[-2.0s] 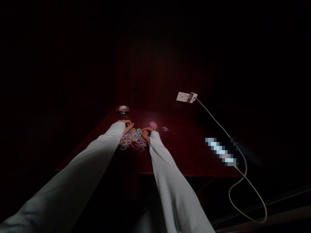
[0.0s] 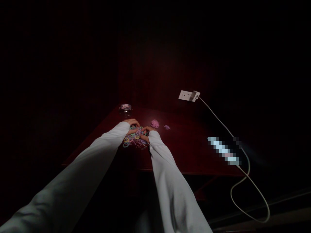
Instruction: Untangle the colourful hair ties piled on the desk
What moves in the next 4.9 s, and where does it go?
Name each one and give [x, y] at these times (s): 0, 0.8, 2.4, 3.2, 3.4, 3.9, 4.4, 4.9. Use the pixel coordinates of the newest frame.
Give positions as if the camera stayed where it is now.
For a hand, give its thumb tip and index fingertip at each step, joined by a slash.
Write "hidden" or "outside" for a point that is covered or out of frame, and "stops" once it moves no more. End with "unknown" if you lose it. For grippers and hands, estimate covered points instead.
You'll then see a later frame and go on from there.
left hand: [138, 128]/[139, 129] [137, 123]/[138, 123] [136, 127]/[133, 127] [137, 123]/[137, 124] [135, 122]/[134, 124] [129, 122]/[133, 122] [134, 120]/[140, 123] [136, 122]/[138, 124]
right hand: [138, 135]/[142, 132] [140, 128]/[141, 127] unknown

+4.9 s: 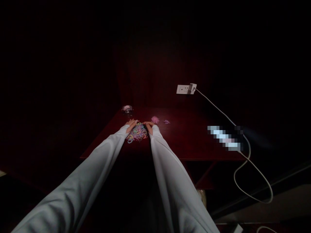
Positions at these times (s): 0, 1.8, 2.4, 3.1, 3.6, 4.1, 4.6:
left hand: [137, 120]/[140, 122] [141, 127]/[141, 129] [141, 126]/[141, 128] [141, 127]/[140, 128] [141, 125]/[140, 127] stops

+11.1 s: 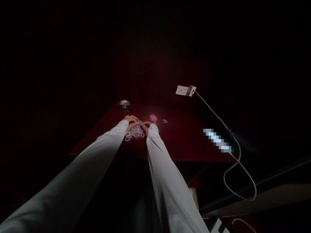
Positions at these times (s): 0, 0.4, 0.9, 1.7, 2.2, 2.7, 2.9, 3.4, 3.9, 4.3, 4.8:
right hand: [140, 125]/[140, 126] [141, 126]/[140, 126] [142, 125]/[141, 126] [141, 125]/[141, 125] [141, 125]/[141, 125] [141, 125]/[141, 126] [141, 126]/[141, 127] [146, 124]/[145, 126] [143, 123]/[142, 126] stops

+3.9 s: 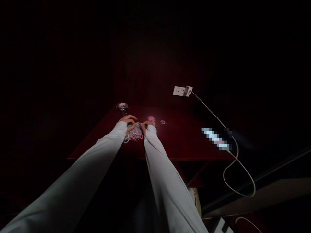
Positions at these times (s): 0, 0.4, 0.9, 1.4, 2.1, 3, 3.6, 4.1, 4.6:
purple hair tie: hidden [139, 124] [138, 124] [159, 120] [162, 121] stops
left hand: [135, 124]/[134, 126] [136, 123]/[136, 125] [137, 123]/[136, 126] [132, 117]/[134, 123] [127, 113]/[133, 119] [134, 116]/[136, 122] [134, 123]/[135, 125] [137, 124]/[138, 123] [134, 122]/[135, 123]
right hand: [141, 124]/[140, 127] [140, 125]/[139, 126] [140, 123]/[139, 125] [161, 120]/[161, 122] [164, 117]/[163, 123] [134, 120]/[136, 124] [141, 120]/[138, 123] [141, 119]/[138, 121] [145, 126]/[144, 125]

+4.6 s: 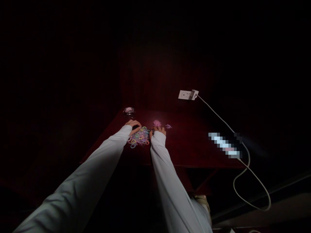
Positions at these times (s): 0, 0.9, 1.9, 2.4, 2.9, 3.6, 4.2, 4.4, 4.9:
left hand: [141, 126]/[141, 127] [139, 127]/[143, 128] [141, 131]/[139, 133] [143, 129]/[142, 130] [143, 130]/[143, 131] [145, 134]/[144, 134] stops
right hand: [151, 130]/[150, 129] [147, 128]/[142, 128] [144, 134]/[143, 133] [146, 131]/[144, 134] [147, 129]/[146, 132] [145, 129]/[144, 130] [145, 130]/[144, 130] [145, 130]/[144, 131] [146, 130]/[146, 132]

